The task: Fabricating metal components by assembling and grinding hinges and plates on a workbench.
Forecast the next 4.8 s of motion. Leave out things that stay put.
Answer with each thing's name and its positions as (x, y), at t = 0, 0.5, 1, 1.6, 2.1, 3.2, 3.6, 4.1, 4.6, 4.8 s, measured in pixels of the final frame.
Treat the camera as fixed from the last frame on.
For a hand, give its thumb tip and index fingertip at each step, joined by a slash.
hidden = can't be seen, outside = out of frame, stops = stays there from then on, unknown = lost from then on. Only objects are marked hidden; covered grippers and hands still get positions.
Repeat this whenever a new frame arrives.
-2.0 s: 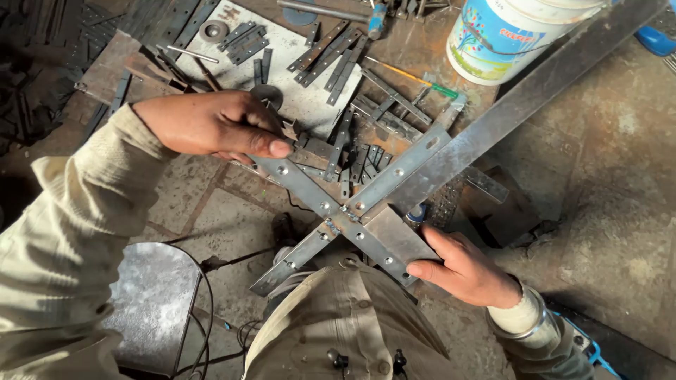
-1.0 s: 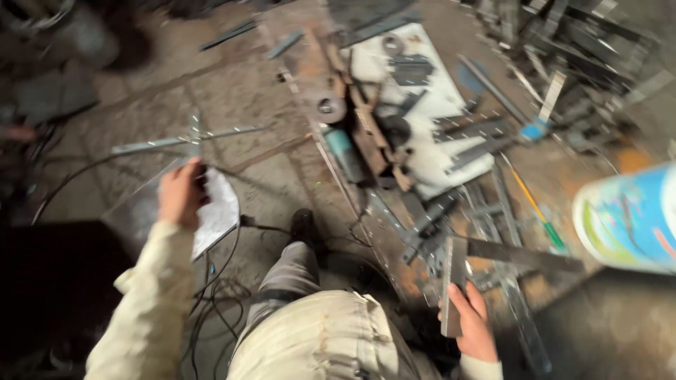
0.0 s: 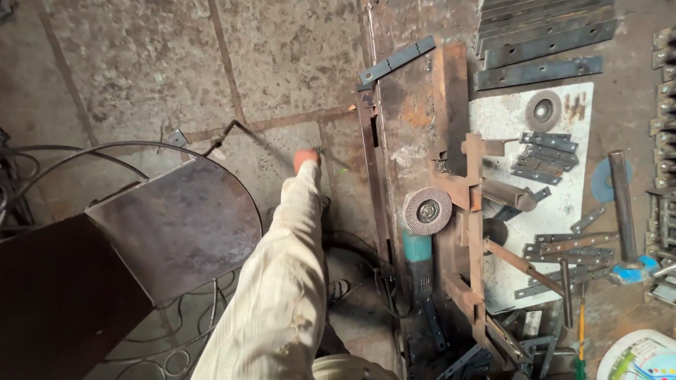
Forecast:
cross-shaped perforated metal assembly: (301, 69) (320, 47) stops
steel try square: hidden hidden outside outside (641, 307) (668, 281) stops
left hand: (313, 146)/(308, 154) (285, 179)/(280, 177) (265, 310)/(256, 308) (277, 342)/(270, 325) (274, 292)/(265, 283) (321, 236)/(314, 227) (307, 242)/(297, 232) (372, 272)/(362, 259) outside outside

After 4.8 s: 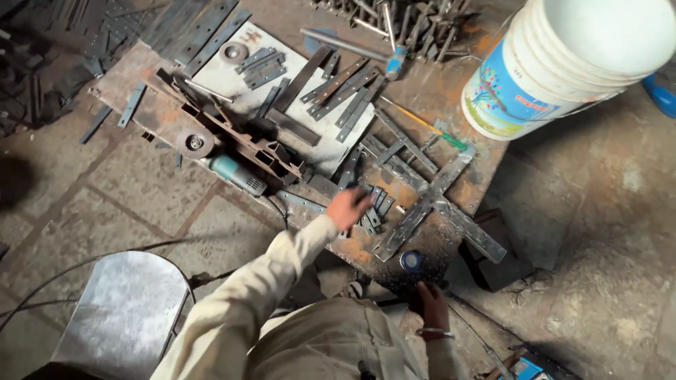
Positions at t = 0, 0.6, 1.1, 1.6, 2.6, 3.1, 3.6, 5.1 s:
rusty perforated metal strip: (339, 80) (339, 80) (356, 72) (378, 141) (432, 266) (422, 229) (421, 208) (450, 231)
left hand: (372, 197)/(365, 201) (334, 92)/(330, 94) (335, 101)/(326, 101) (358, 149)/(353, 163) (374, 249)/(368, 258) (381, 185)/(379, 196) (384, 168)/(383, 176) (352, 179)/(357, 186)
right hand: (422, 284)/(417, 284) (413, 324)/(411, 325) (399, 319)/(401, 321) (416, 283)/(415, 284) (477, 277)/(476, 275) (465, 276)/(469, 272) (449, 269)/(450, 270) (494, 269)/(495, 267)

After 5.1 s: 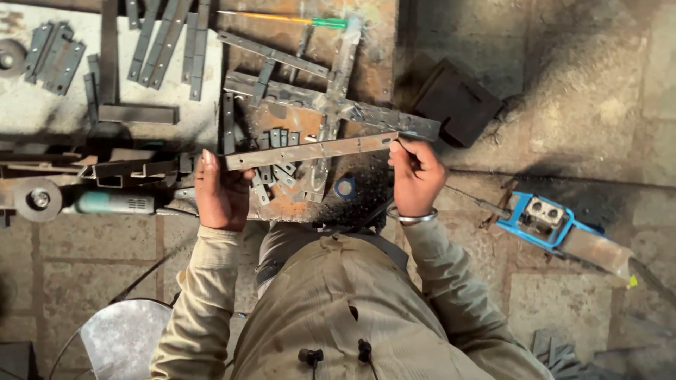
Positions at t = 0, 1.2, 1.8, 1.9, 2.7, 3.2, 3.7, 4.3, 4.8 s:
rusty perforated metal strip: (306, 152) (328, 127) (334, 100) (330, 99) (333, 94) (316, 89) (317, 89) (326, 96) (336, 96)
T-shaped metal strip assembly: (272, 55) (272, 55) (272, 55) (272, 55) (272, 55) (272, 55) (272, 55) (272, 55) (260, 37)
left hand: (206, 156)/(219, 157) (282, 115)/(287, 117) (315, 126)/(316, 124) (313, 118)/(310, 113) (301, 97)/(295, 79) (280, 93)/(267, 73) (278, 88)/(264, 72) (271, 87)/(257, 77) (271, 82)/(264, 67)
right hand: (396, 146)/(398, 143) (364, 148)/(367, 128) (371, 115)/(374, 101) (369, 113)/(371, 98) (365, 103)/(367, 91) (357, 101)/(357, 85) (361, 102)/(358, 93) (372, 107)/(372, 90) (389, 99)/(393, 86)

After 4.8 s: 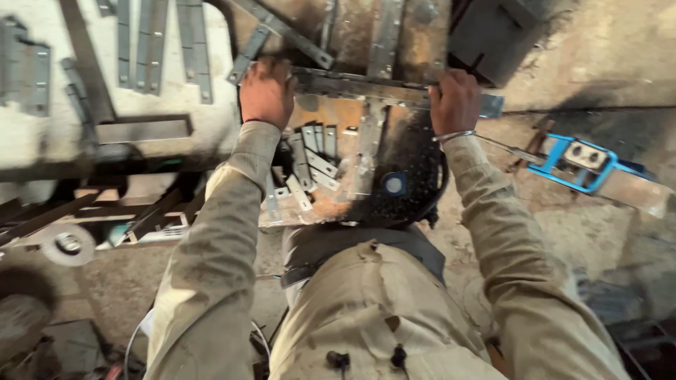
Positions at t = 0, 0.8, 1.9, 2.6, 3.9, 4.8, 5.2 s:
rusty perforated metal strip: (364, 90) (360, 96) (366, 94) (336, 162) (334, 150) stops
teal angle grinder: (132, 231) (132, 231) (132, 231) (132, 231) (132, 231) (200, 265) (354, 225)
T-shaped metal strip assembly: (269, 23) (253, 18) stops
left hand: (288, 80)/(278, 62) (297, 81)/(281, 82) (304, 79)/(283, 77) (286, 193)/(284, 188) (204, 208)/(212, 208) (225, 259)/(212, 233) (359, 296)/(314, 256)
right hand: (429, 92)/(434, 76) (426, 106)/(426, 96) (423, 112)/(431, 99) (388, 147)/(393, 135) (335, 204)/(345, 187) (277, 246)/(268, 218) (397, 191)/(349, 172)

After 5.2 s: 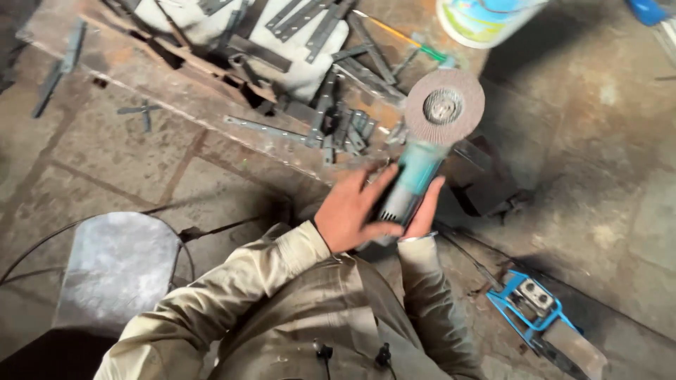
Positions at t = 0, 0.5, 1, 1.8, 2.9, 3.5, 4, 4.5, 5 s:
rusty perforated metal strip: (376, 170) (376, 170) (376, 170) (360, 162) (308, 193) (300, 203) (288, 211) (291, 211) (293, 213)
teal angle grinder: (418, 171) (486, 227) (475, 246) (458, 242) (399, 226) (358, 227) (335, 226) (339, 226) (343, 228)
left hand: (396, 232)/(389, 167) (420, 277)/(431, 239) (415, 295)/(413, 259) (326, 165)/(325, 169) (285, 198)/(281, 195) (280, 210)/(277, 210) (282, 220)/(282, 212) stops
right hand: (439, 188)/(400, 169) (484, 232)/(450, 219) (476, 245)/(460, 237) (459, 245)/(451, 238) (399, 227)/(405, 214) (358, 236)/(362, 213) (334, 242)/(341, 215) (337, 243)/(344, 217) (339, 243)/(349, 216)

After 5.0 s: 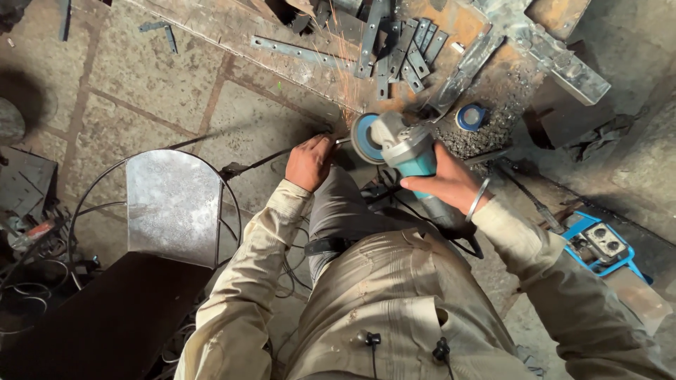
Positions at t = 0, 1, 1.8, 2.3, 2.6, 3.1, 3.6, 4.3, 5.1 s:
rusty perforated metal strip: (346, 140) (339, 145) (337, 149) (365, 136) (362, 138) (365, 136) (358, 139) (346, 146) (352, 143)
teal angle grinder: (416, 167) (415, 158) (404, 165) (461, 146) (444, 152) (463, 141) (447, 145) (426, 162) (442, 155)
left hand: (336, 148)/(336, 138) (330, 155)/(327, 148) (330, 157)/(329, 150) (332, 159)/(331, 152) (331, 160)/(330, 151) (325, 166)/(326, 158) stops
right hand: (406, 183)/(416, 147) (407, 176)/(433, 151) (399, 184)/(424, 147) (445, 162)/(474, 139) (431, 170)/(462, 147) (445, 158)/(477, 135) (433, 167)/(464, 140) (418, 180)/(446, 149) (430, 175)/(459, 144)

